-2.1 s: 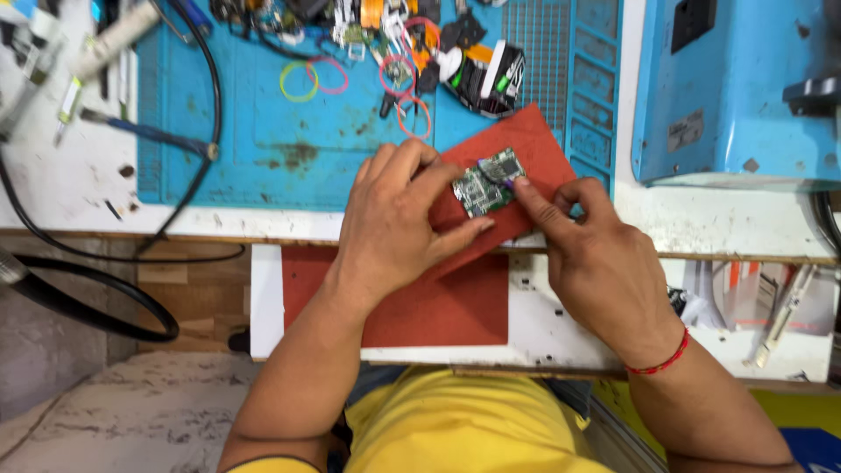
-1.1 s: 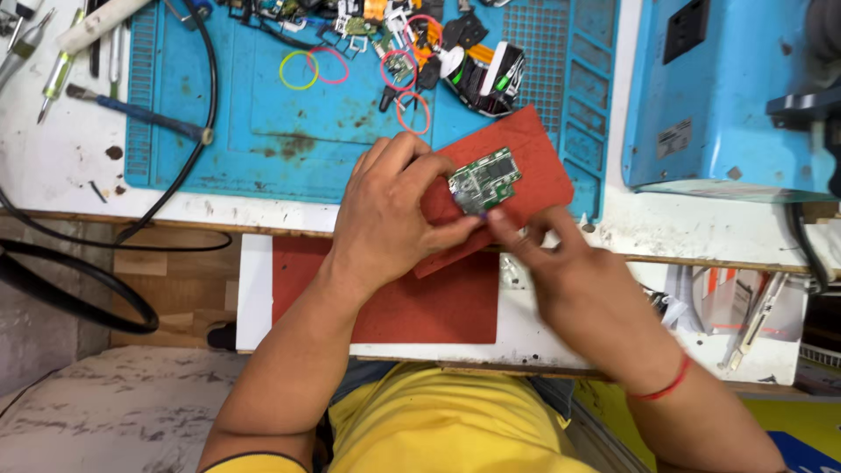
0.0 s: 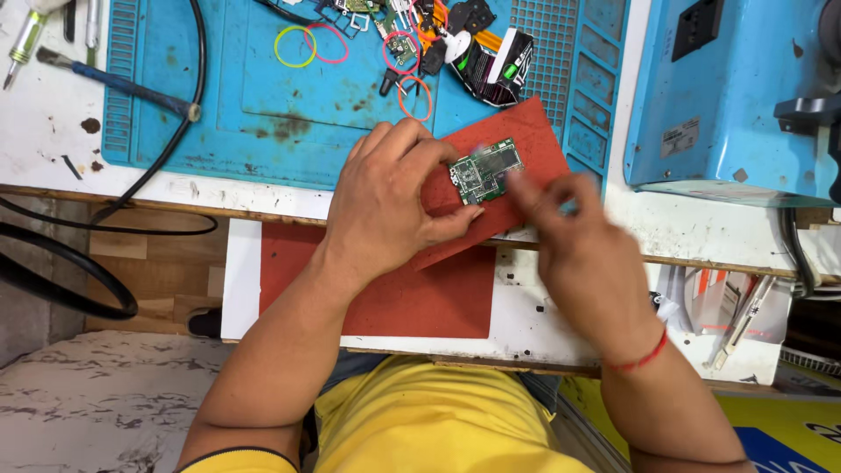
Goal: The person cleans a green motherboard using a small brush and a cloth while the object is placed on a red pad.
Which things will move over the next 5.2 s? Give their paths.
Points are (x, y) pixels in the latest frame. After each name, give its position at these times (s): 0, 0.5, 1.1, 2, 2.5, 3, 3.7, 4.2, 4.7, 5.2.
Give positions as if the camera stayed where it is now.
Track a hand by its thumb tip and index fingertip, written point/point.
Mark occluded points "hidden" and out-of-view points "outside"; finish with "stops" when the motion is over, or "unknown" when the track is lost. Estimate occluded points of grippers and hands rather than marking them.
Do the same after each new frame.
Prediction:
purple toothbrush: (523, 188) (542, 171) (492, 215) (545, 170) (540, 174) (539, 177) (496, 217) (477, 198) (532, 169) (523, 178)
left hand: (469, 210)/(448, 161) (471, 210)/(450, 161) (462, 210)/(444, 163) (467, 211)/(448, 166) (469, 211)/(446, 168) (467, 211)/(444, 169) (461, 216)/(444, 168) (461, 220)/(447, 152) (469, 218)/(443, 161) (471, 220)/(448, 178)
right hand: (550, 228)/(518, 185) (568, 217)/(535, 166) (529, 244)/(488, 204) (557, 216)/(534, 168) (553, 215)/(525, 166) (556, 224)/(529, 177) (526, 250)/(491, 199) (506, 243)/(471, 188) (556, 218)/(514, 163) (537, 210)/(505, 158)

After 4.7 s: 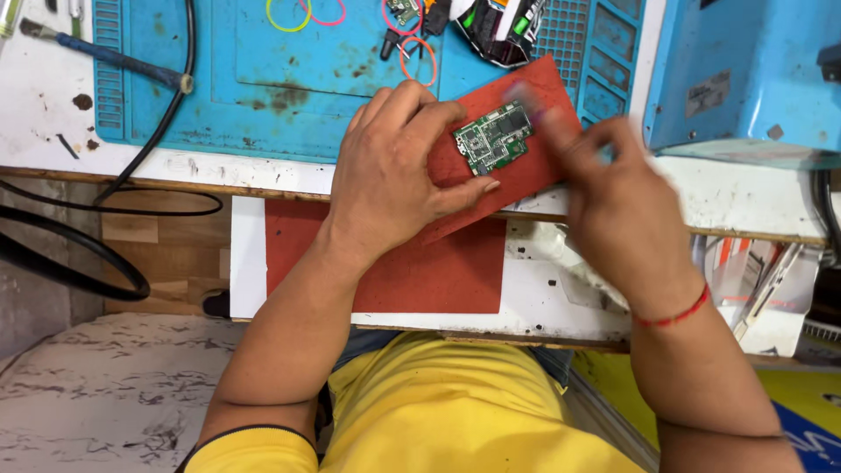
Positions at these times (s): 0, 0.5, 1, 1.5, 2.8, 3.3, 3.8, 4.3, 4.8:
purple toothbrush: (553, 129) (543, 138) (542, 138) (540, 147) (494, 236) (434, 156) (428, 157) (434, 170) (428, 170)
small green motherboard: (493, 138) (499, 151) (495, 150) (494, 145) (526, 127) (514, 117) (510, 129) (505, 140) (505, 134)
left hand: (484, 184)/(456, 122) (486, 186)/(461, 141) (482, 185)/(454, 130) (477, 189)/(458, 134) (466, 262)/(475, 230) (417, 191)/(423, 164) (412, 196)/(427, 165) (428, 204)/(438, 178) (419, 220)/(428, 186)
right hand: (579, 182)/(534, 122) (558, 174)/(523, 116) (575, 187)/(540, 137) (565, 190)/(530, 147) (564, 226)/(555, 201) (522, 152)/(524, 94) (541, 150)/(523, 107) (548, 143)/(517, 108) (547, 141)/(521, 107)

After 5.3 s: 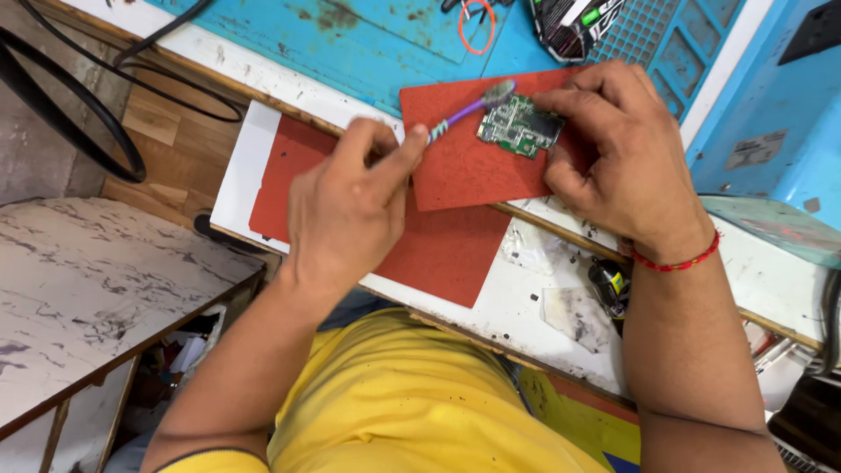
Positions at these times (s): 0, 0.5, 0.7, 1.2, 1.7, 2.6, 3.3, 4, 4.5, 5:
purple toothbrush: (439, 129) (462, 150) (476, 170) (469, 158) (468, 161) (469, 163) (461, 180) (465, 171) (443, 148) (440, 122)
left hand: (402, 170)/(427, 141) (421, 193)/(450, 160) (424, 194)/(464, 155) (431, 187)/(462, 152) (433, 190)/(458, 165) (410, 205)/(456, 169) (410, 191)/(451, 154) (415, 188)/(459, 154) (393, 186)/(430, 153) (396, 165)/(432, 128)
right hand: (561, 146)/(545, 106) (562, 148)/(557, 109) (552, 143)/(551, 107) (552, 152)/(553, 108) (563, 155)/(560, 109) (545, 157)/(556, 104) (547, 160)/(544, 110) (520, 170)/(535, 101) (563, 142)/(552, 113) (557, 157)/(549, 111)

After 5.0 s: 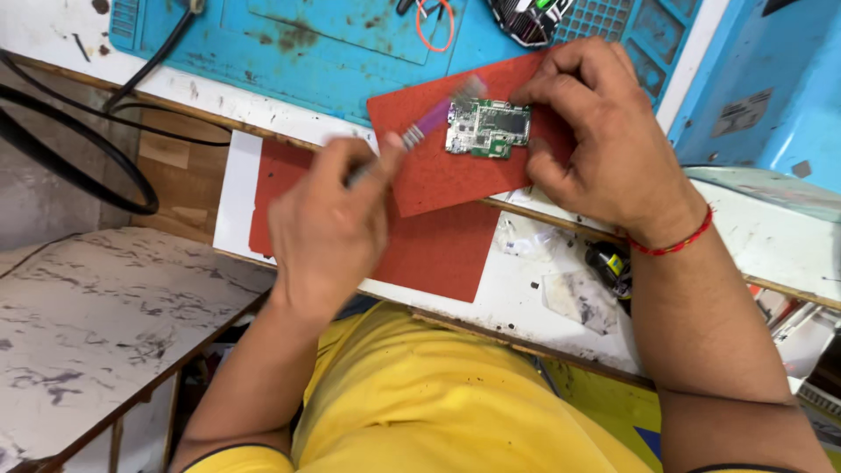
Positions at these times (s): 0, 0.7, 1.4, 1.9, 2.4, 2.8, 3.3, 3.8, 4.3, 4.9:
purple toothbrush: (413, 137) (419, 161) (412, 161) (411, 136) (403, 135) (445, 174) (435, 178) (429, 182) (432, 191) (386, 150)
small green motherboard: (488, 127) (483, 129) (489, 126) (490, 123) (487, 128) (481, 124) (476, 132) (478, 141) (481, 145) (480, 136)
left hand: (378, 184)/(405, 144) (373, 193)/(405, 153) (368, 210)/(401, 165) (383, 186)/(407, 146) (370, 187)/(396, 142) (391, 201)/(426, 167) (388, 210)/(421, 170) (391, 215)/(423, 183) (391, 211)/(423, 168) (373, 186)/(397, 149)
right hand: (535, 150)/(518, 107) (539, 146)/(522, 100) (539, 145)/(524, 99) (535, 146)/(520, 101) (530, 139)/(523, 92) (532, 144)/(522, 91) (528, 148)/(512, 100) (527, 156)/(513, 108) (532, 149)/(516, 108) (532, 147)/(519, 116)

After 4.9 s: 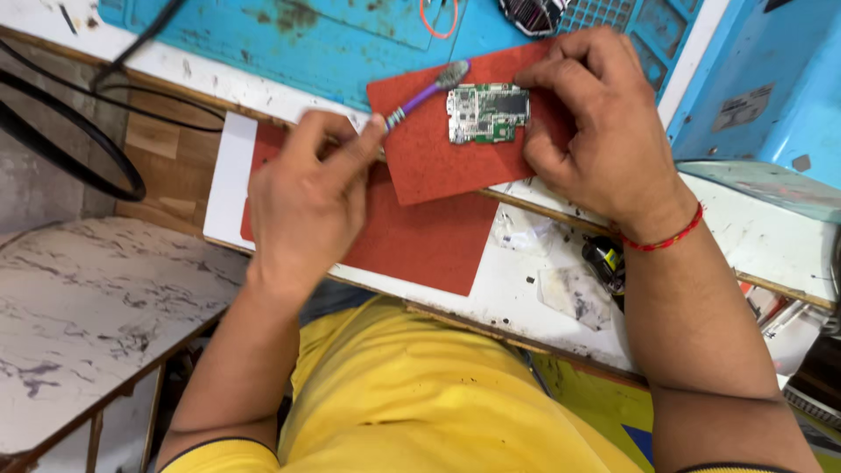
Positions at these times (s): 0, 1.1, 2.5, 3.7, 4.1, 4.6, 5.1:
purple toothbrush: (394, 118) (446, 146) (404, 142) (415, 144) (417, 144) (415, 142) (398, 135)
left hand: (378, 156)/(406, 117) (396, 178)/(427, 153) (350, 160)/(393, 128) (370, 188)/(407, 147) (381, 172)/(415, 136) (376, 185)/(405, 144) (364, 185)/(393, 144)
right hand: (538, 127)/(528, 94) (531, 128)/(529, 82) (510, 149)/(505, 90) (494, 157)/(509, 85) (504, 147)/(510, 84) (520, 143)/(511, 89) (520, 143)/(518, 95)

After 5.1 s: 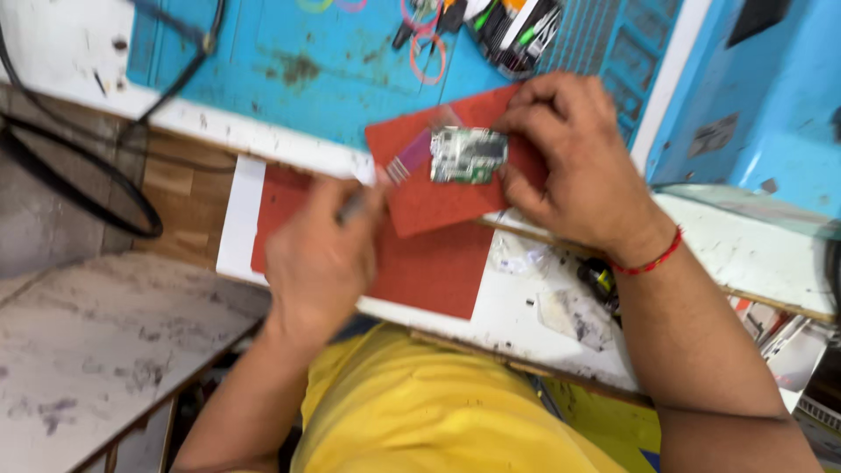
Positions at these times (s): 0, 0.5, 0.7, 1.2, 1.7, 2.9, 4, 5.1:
purple toothbrush: (396, 171) (425, 197) (399, 173) (414, 197) (422, 216) (426, 216) (395, 165) (405, 178)
left hand: (366, 216)/(390, 179) (383, 224)/(411, 191) (373, 219)/(394, 182) (380, 230)/(406, 204) (381, 231)/(411, 196) (379, 238)/(414, 207) (370, 215)/(395, 170) (370, 226)/(396, 183)

